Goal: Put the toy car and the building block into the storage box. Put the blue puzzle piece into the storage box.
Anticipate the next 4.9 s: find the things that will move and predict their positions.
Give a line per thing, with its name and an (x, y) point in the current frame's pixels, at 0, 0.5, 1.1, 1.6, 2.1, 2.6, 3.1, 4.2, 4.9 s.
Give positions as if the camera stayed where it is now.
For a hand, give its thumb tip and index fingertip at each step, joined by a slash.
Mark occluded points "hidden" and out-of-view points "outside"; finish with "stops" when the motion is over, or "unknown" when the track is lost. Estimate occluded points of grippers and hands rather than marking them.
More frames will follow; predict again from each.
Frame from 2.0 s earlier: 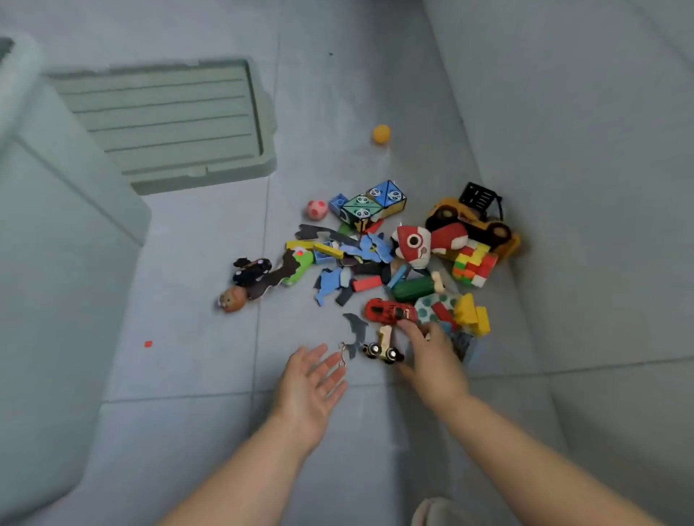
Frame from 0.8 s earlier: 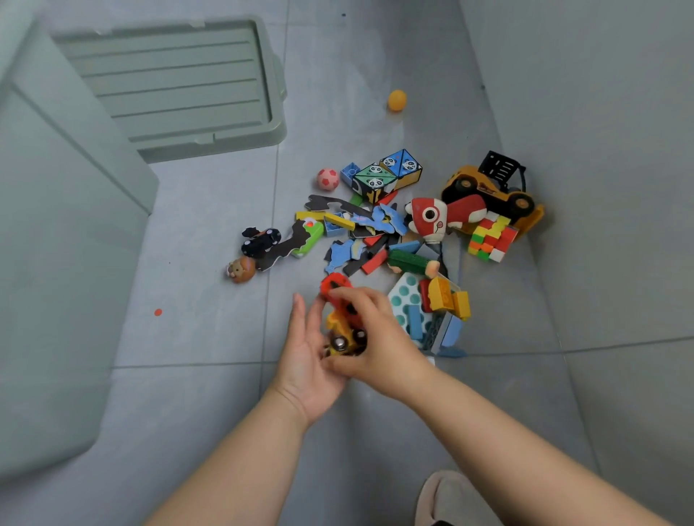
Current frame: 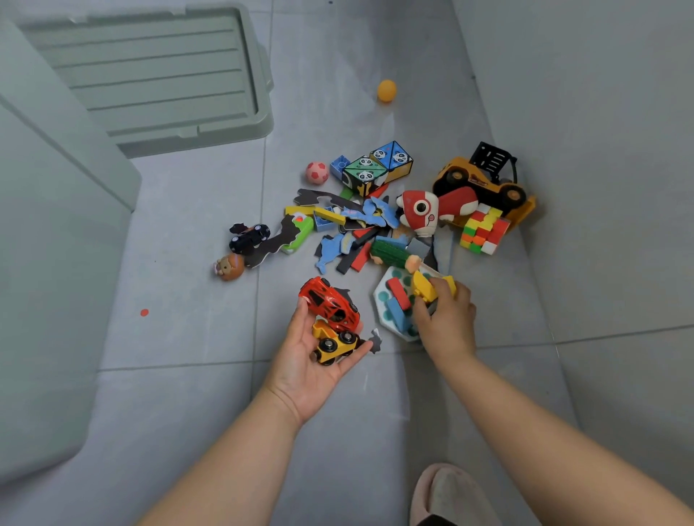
red toy car: (330, 305) (342, 314) (353, 288) outside outside stops
small yellow toy car: (335, 343) (342, 349) (348, 327) outside outside stops
teal dotted tray with building blocks: (409, 303) (399, 302) (406, 283) hidden outside outside stops
blue dolphin puzzle piece: hidden hidden hidden hidden hidden (384, 318) (384, 318) (294, 355) (317, 296)
light blue flat block: (440, 347) (440, 347) (440, 347) (440, 347) (440, 347) (440, 347) (414, 326) (284, 324) (302, 248)
dark dolphin puzzle piece: (346, 298) (346, 298) (346, 298) (346, 298) (346, 298) (346, 298) (346, 298) (354, 299) (323, 266)
green wooden doll: (395, 255) (395, 255) (395, 255) (395, 255) (395, 255) (395, 255) (395, 255) (395, 255) (370, 257)
left hand: (310, 298)/(343, 296) (329, 305)/(353, 311) (334, 268)/(361, 284) unknown
right hand: (420, 297)/(430, 277) (438, 276)/(436, 281) (440, 250)/(444, 248) unknown

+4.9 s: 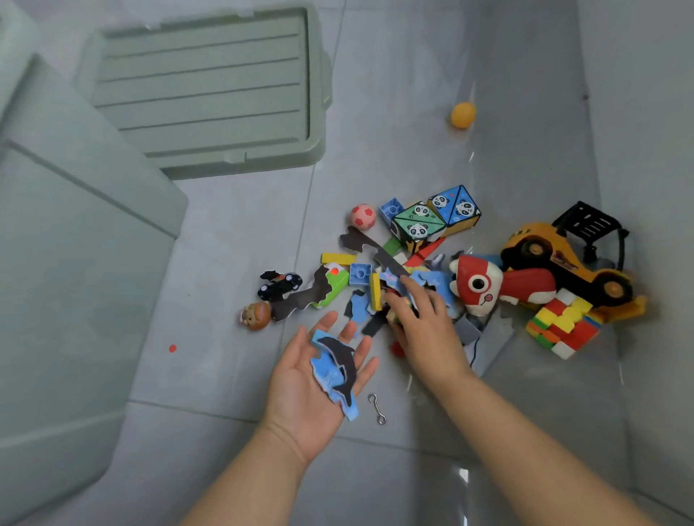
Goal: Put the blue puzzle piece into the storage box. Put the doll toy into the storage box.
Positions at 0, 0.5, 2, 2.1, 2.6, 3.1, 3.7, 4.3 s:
green wooden doll: (389, 351) (379, 391) hidden outside outside stops
small brown-headed doll: (255, 316) (255, 316) (255, 316) (255, 316) (255, 316) hidden hidden (338, 397)
small black toy car: (279, 285) (279, 285) (279, 285) (279, 285) (279, 285) (279, 285) (289, 328) (329, 357)
twisted metal puzzle: (376, 409) hidden hidden hidden hidden (378, 408) (416, 341) hidden
left hand: (309, 324)/(342, 314) (360, 354)/(419, 367) unknown
right hand: (400, 335)/(392, 298) (374, 394)/(396, 335) unknown

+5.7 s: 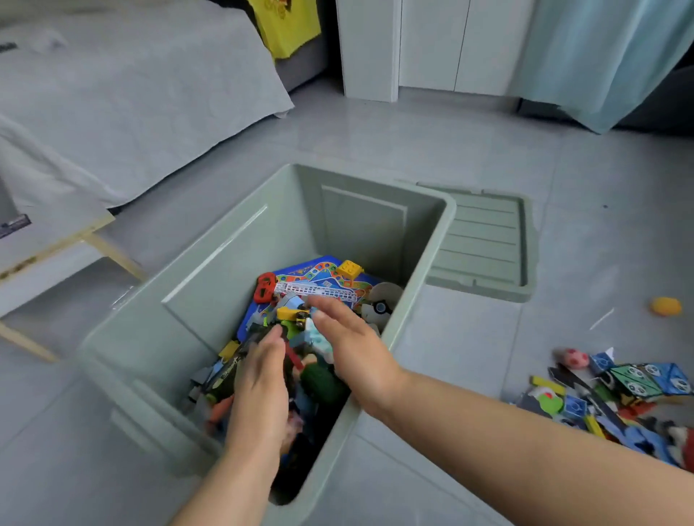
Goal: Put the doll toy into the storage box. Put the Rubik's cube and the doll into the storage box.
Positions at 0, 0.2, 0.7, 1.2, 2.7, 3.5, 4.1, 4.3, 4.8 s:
grey sea-animal puzzle pieces: outside outside outside outside outside (428, 312) hidden hidden hidden
Rubik's cube: outside outside outside outside (678, 510) (433, 317) (326, 409) (302, 428) (302, 428)
red and white animal doll: outside outside outside outside outside (466, 303) (342, 290) (342, 290) hidden
blue puzzle pieces with yellow block: (629, 436) (629, 436) (629, 436) (629, 436) (629, 436) (629, 436) (629, 436) (629, 436) (613, 437)
left hand: (280, 328)/(291, 312) (414, 339)/(424, 317) (633, 501)/(633, 494) (677, 514)/(683, 522) outside (463, 322)/(422, 271) (397, 328)/(387, 275) (587, 377)/(584, 330) (580, 442)/(532, 372)
right hand: (309, 316)/(293, 300) (432, 381)/(420, 360) outside outside outside (514, 318)/(501, 303) (472, 464)/(436, 447) (616, 512)/(597, 482) (605, 441)/(633, 404)

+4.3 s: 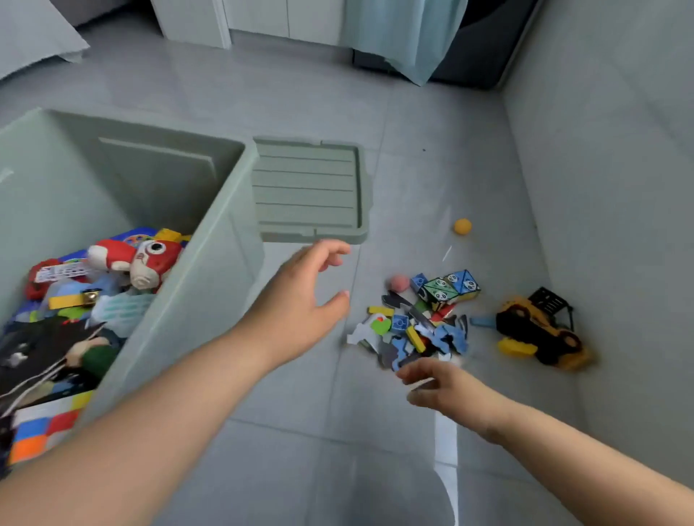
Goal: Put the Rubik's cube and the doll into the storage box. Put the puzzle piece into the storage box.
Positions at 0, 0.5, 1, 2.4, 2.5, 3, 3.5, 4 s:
green toy and dark puzzle piece: (374, 329) (380, 332) (383, 347) hidden hidden (91, 311) hidden hidden
blue puzzle pieces with yellow block: (436, 337) (426, 340) (419, 345) (160, 243) (161, 219) hidden hidden hidden
bunch of puzzle pieces and blue and black blocks: (404, 350) (404, 350) (404, 350) hidden hidden hidden (420, 342) (415, 350)
left hand: (351, 292)/(351, 250) (401, 351)/(364, 303) (394, 349)/(381, 325) (52, 279)/(6, 220) (32, 237)/(14, 179) (276, 255)/(271, 223) (431, 353)/(406, 300) (425, 363)/(410, 329)
right hand: (406, 398)/(395, 379) (418, 344)/(437, 309) (425, 369)/(423, 334) (136, 281)/(114, 210) (132, 262)/(116, 188) (345, 324)/(333, 304) (444, 357)/(445, 322) (439, 354)/(457, 330)

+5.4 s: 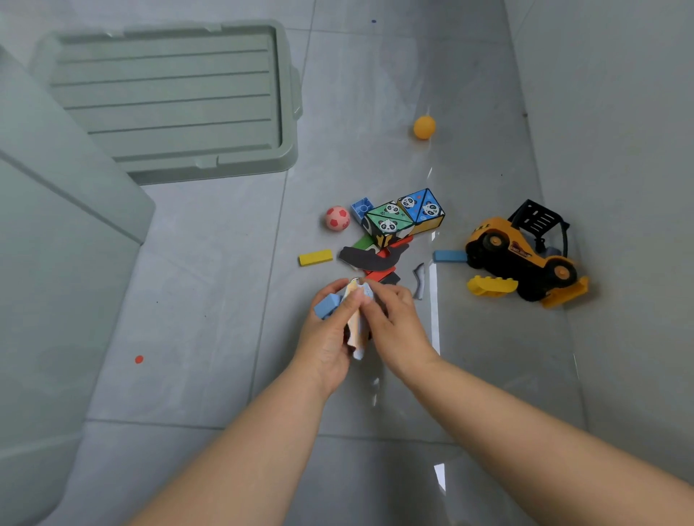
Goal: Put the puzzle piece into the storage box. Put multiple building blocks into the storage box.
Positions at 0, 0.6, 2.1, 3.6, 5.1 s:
bunch of puzzle pieces and blue and black blocks: (351, 314) (330, 321) hidden hidden hidden
yellow flat block: (316, 257) (316, 257) (316, 257) (313, 264) (331, 328)
red flat block: (378, 275) hidden hidden (276, 345) (351, 344)
metal ring puzzle: hidden hidden hidden (345, 314) (333, 336)
left hand: (363, 290)/(355, 280) (326, 296)/(321, 290) unknown
right hand: (365, 290)/(358, 276) (377, 310)/(369, 303) outside (326, 280)/(324, 267) (371, 289)/(366, 280)

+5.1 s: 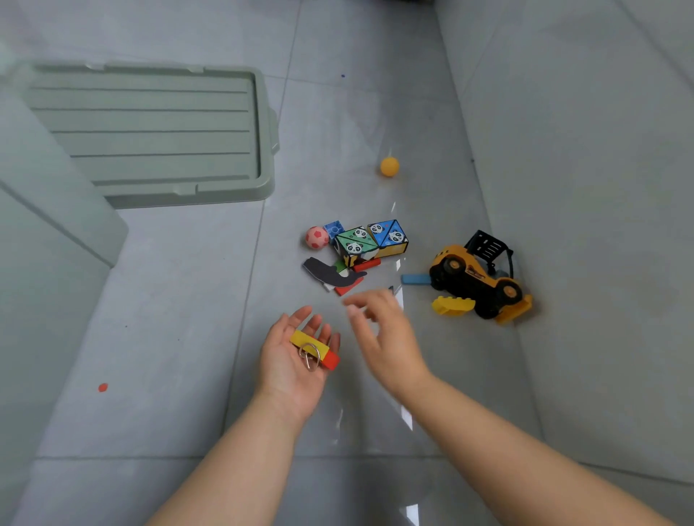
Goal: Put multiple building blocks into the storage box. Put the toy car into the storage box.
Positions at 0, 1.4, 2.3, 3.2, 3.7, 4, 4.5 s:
yellow flat block: (309, 345) hidden (180, 285) hidden hidden hidden hidden
red flat block: (329, 359) (302, 369) (252, 302) hidden hidden hidden hidden
metal ring puzzle: (309, 356) (299, 368) hidden hidden hidden hidden hidden
blue whale puzzle piece with dark back: (332, 274) (304, 356) (261, 273) hidden hidden hidden hidden
yellow curved building block: (453, 306) (453, 306) (453, 306) (453, 306) (453, 306) (447, 294) (389, 349)
left hand: (292, 311)/(315, 307) (263, 320)/(289, 314) (200, 234)/(239, 235) unknown
right hand: (348, 305)/(343, 298) (363, 311)/(380, 298) (238, 300)/(239, 249) outside (393, 347)/(392, 326) (458, 311)/(452, 281) (372, 354)/(376, 323)

